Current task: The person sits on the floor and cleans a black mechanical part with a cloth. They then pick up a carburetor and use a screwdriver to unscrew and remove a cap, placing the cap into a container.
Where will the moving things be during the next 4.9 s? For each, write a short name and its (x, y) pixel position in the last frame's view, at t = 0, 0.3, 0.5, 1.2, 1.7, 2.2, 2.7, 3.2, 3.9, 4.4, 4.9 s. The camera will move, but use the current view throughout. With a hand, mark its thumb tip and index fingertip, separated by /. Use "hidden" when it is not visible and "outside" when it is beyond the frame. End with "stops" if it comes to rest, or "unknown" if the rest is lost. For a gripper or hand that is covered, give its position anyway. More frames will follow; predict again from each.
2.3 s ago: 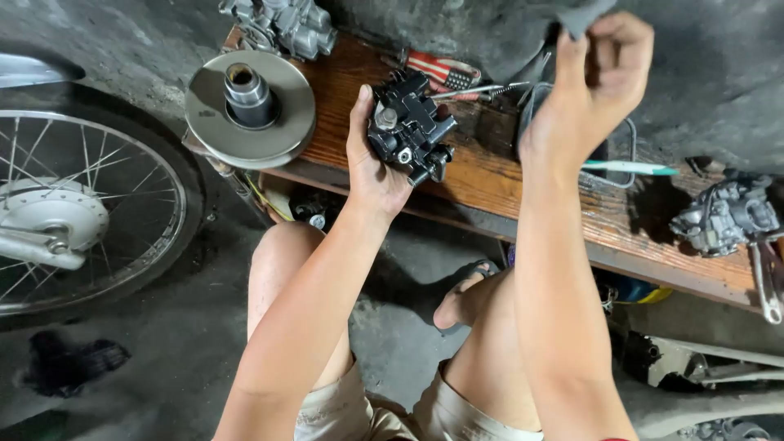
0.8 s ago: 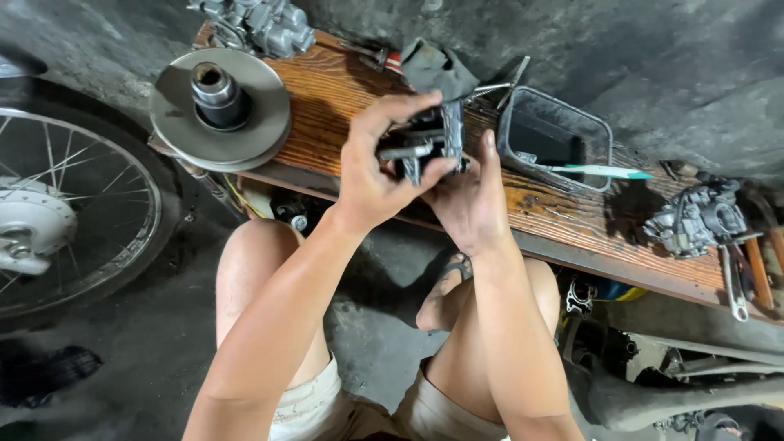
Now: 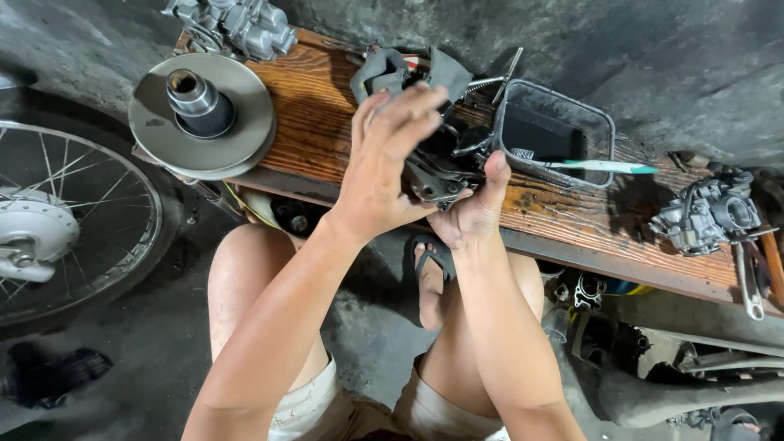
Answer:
black brake caliper: (448, 159) (449, 152) (447, 150) (425, 139) (409, 119) (407, 120) (408, 123) (409, 129) (406, 138) stops
left hand: (464, 193)/(437, 116) (454, 187)/(408, 85) (457, 177)/(412, 84) (452, 176)/(419, 98) (440, 152)/(382, 115) (429, 149)/(387, 116) (436, 150)/(390, 118) (434, 158)/(392, 127) (433, 165)/(379, 143) stops
right hand: (498, 155)/(444, 111) (518, 157)/(451, 114) (508, 148)/(448, 111) (479, 126)/(435, 126) (481, 145)/(470, 115) (442, 150)/(455, 130) (441, 146)/(444, 135) (441, 149)/(450, 133) (435, 159)/(445, 145) (429, 159)/(446, 142) (430, 158)/(437, 148)

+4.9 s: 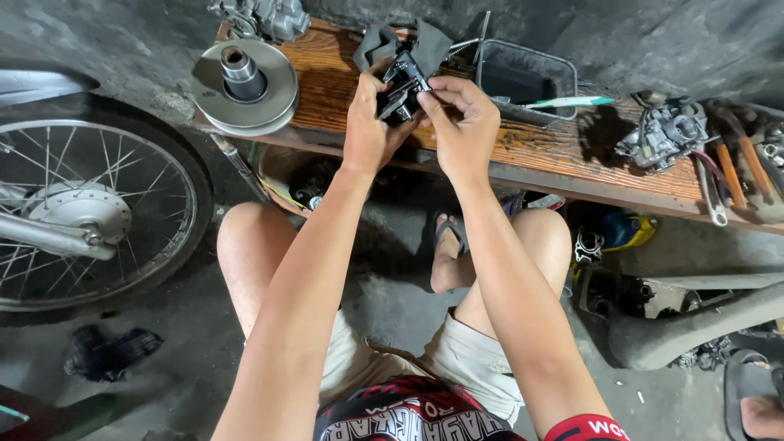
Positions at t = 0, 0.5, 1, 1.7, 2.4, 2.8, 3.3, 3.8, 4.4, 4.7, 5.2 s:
black brake caliper: (402, 87) (402, 90) (402, 91) (404, 89) (429, 99) (430, 92) (426, 94) (439, 97) (448, 93) (450, 90) (443, 90)
left hand: (425, 111)/(385, 92) (426, 114)/(387, 93) (425, 114)/(387, 93) (422, 110)/(399, 54) (436, 124)/(421, 66) (417, 103)/(413, 59) (415, 82)/(414, 76) (426, 86)/(423, 86) (434, 98)/(444, 80) (440, 97)/(435, 40) (431, 97)/(439, 64)
right hand: (422, 94)/(427, 86) (427, 99)/(428, 90) (424, 101)/(425, 99) (425, 95)/(422, 101) (423, 98)/(450, 89) (431, 94)/(452, 74) (423, 93)/(442, 68) (440, 95)/(453, 72) (450, 96)/(460, 67) (429, 106)/(460, 66) (423, 105)/(447, 60)

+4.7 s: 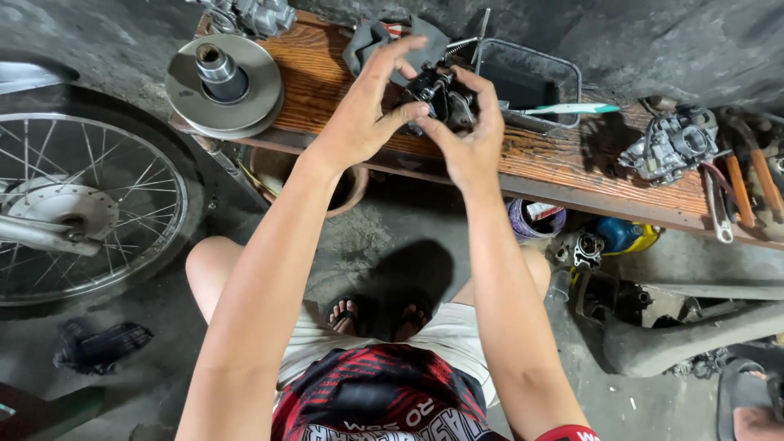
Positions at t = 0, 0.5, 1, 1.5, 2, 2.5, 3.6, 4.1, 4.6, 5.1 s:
left hand: (430, 106)/(426, 45) (420, 107)/(430, 70) (432, 103)/(443, 87) (438, 89)/(441, 68) (441, 83)/(447, 71) (434, 74)/(432, 58) (424, 78)/(426, 64) (439, 79)/(448, 69) (474, 105)/(460, 61) (443, 108)/(449, 51)
right hand: (418, 114)/(453, 72) (412, 114)/(439, 66) (421, 108)/(451, 62) (419, 95)/(444, 54) (432, 93)/(443, 48) (424, 91)/(446, 53) (460, 81)/(451, 78) (463, 96)/(463, 89) (473, 96)/(464, 104) (449, 114)/(461, 83)

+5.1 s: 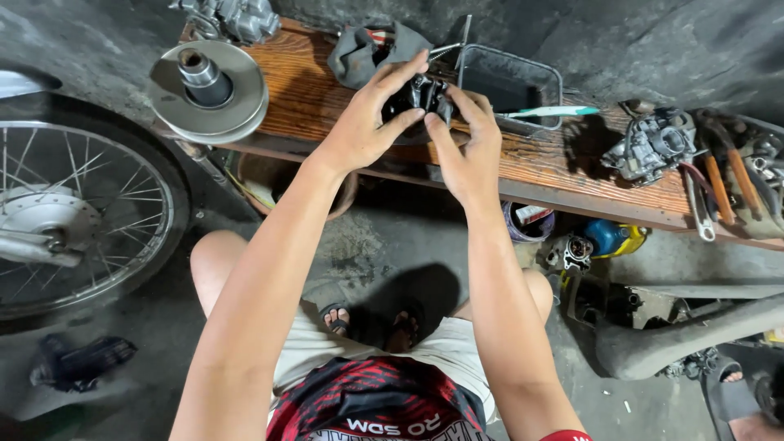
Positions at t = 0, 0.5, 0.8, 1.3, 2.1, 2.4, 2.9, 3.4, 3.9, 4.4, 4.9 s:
black brake caliper: (420, 102) (422, 116) (419, 121) (430, 124) (430, 122) (425, 117) (420, 114) (420, 112) (420, 112) (410, 98) (386, 108)
left hand: (424, 109)/(428, 53) (432, 139)/(430, 79) (423, 152)/(406, 90) (414, 142)/(391, 112) (405, 128)/(402, 109) (394, 119)/(393, 105) (414, 137)/(401, 99) (405, 123)/(400, 90) (414, 125)/(392, 78) (399, 102)/(388, 53) (382, 114)/(340, 70)
right hand: (431, 116)/(443, 86) (424, 116)/(448, 104) (437, 112)/(451, 115) (452, 106)/(454, 126) (447, 110)/(453, 125) (441, 107)/(453, 126) (443, 98)/(443, 107) (446, 99)/(444, 113) (447, 102)/(464, 134) (441, 84)/(450, 128) (416, 97)/(447, 139)

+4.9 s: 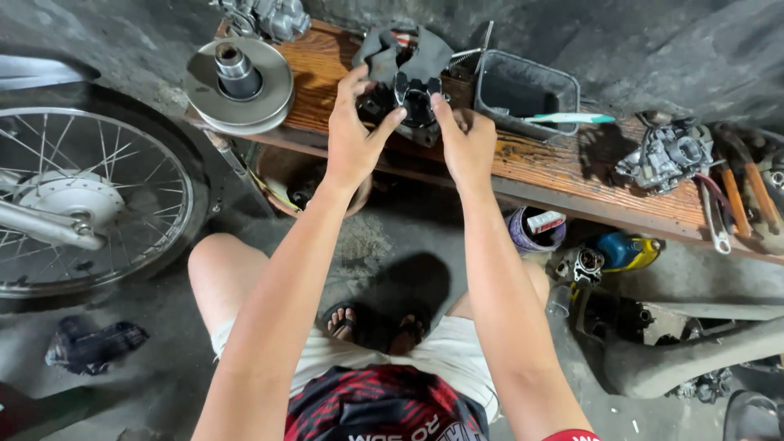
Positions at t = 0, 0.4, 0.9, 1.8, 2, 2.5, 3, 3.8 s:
black brake caliper: (407, 105) (404, 108) (404, 108) (393, 94) (373, 78) (339, 56) (341, 45) (345, 44)
left hand: (403, 110)/(364, 67) (403, 115)/(371, 76) (403, 114)/(377, 84) (394, 95)/(371, 55) (358, 79)/(346, 38) (323, 39)/(350, 9) (357, 36)/outside (347, 80)/(349, 1)
right hand: (436, 96)/(464, 138) (434, 102)/(449, 140) (434, 97)/(462, 144) (411, 96)/(419, 115) (385, 105)/(383, 116) (346, 97)/(338, 101) (333, 96)/(316, 95) (434, 39)/(416, 32)

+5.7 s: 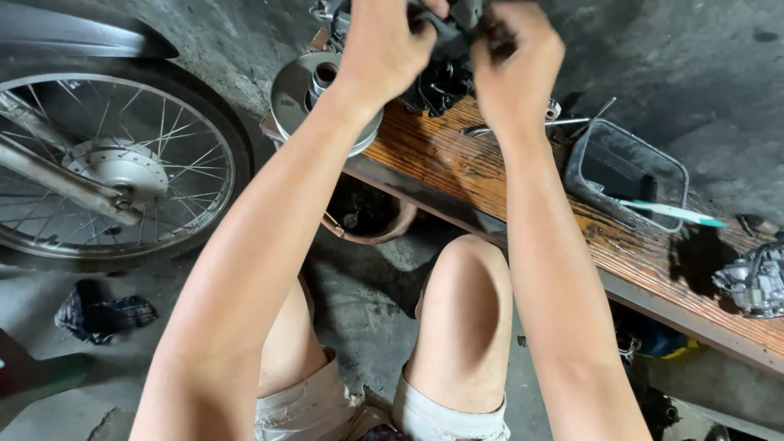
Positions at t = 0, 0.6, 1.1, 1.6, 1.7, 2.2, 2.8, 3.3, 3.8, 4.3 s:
grey cloth: (456, 25) (414, 36) stops
silver carburetor: (755, 279) (755, 279) (755, 279) (755, 279) (755, 279) (755, 279) (745, 269) (729, 264) (712, 255) (562, 173)
left hand: (433, 31)/(443, 15) (471, 70)/(490, 30) (559, 156)/(561, 126) (573, 159)/(577, 122) (581, 163)/(585, 124) (734, 295)/(770, 259) (771, 299)/(753, 251) (781, 296)/(737, 252) (764, 306)/(720, 249) (596, 228)/(589, 151)
right hand: (483, 41)/(480, 34) (494, 79)/(488, 55) (571, 159)/(569, 145) (696, 234)/(702, 225) (719, 242)/(722, 236) outside outside outside (772, 322)/(776, 334) (616, 233)/(619, 251)

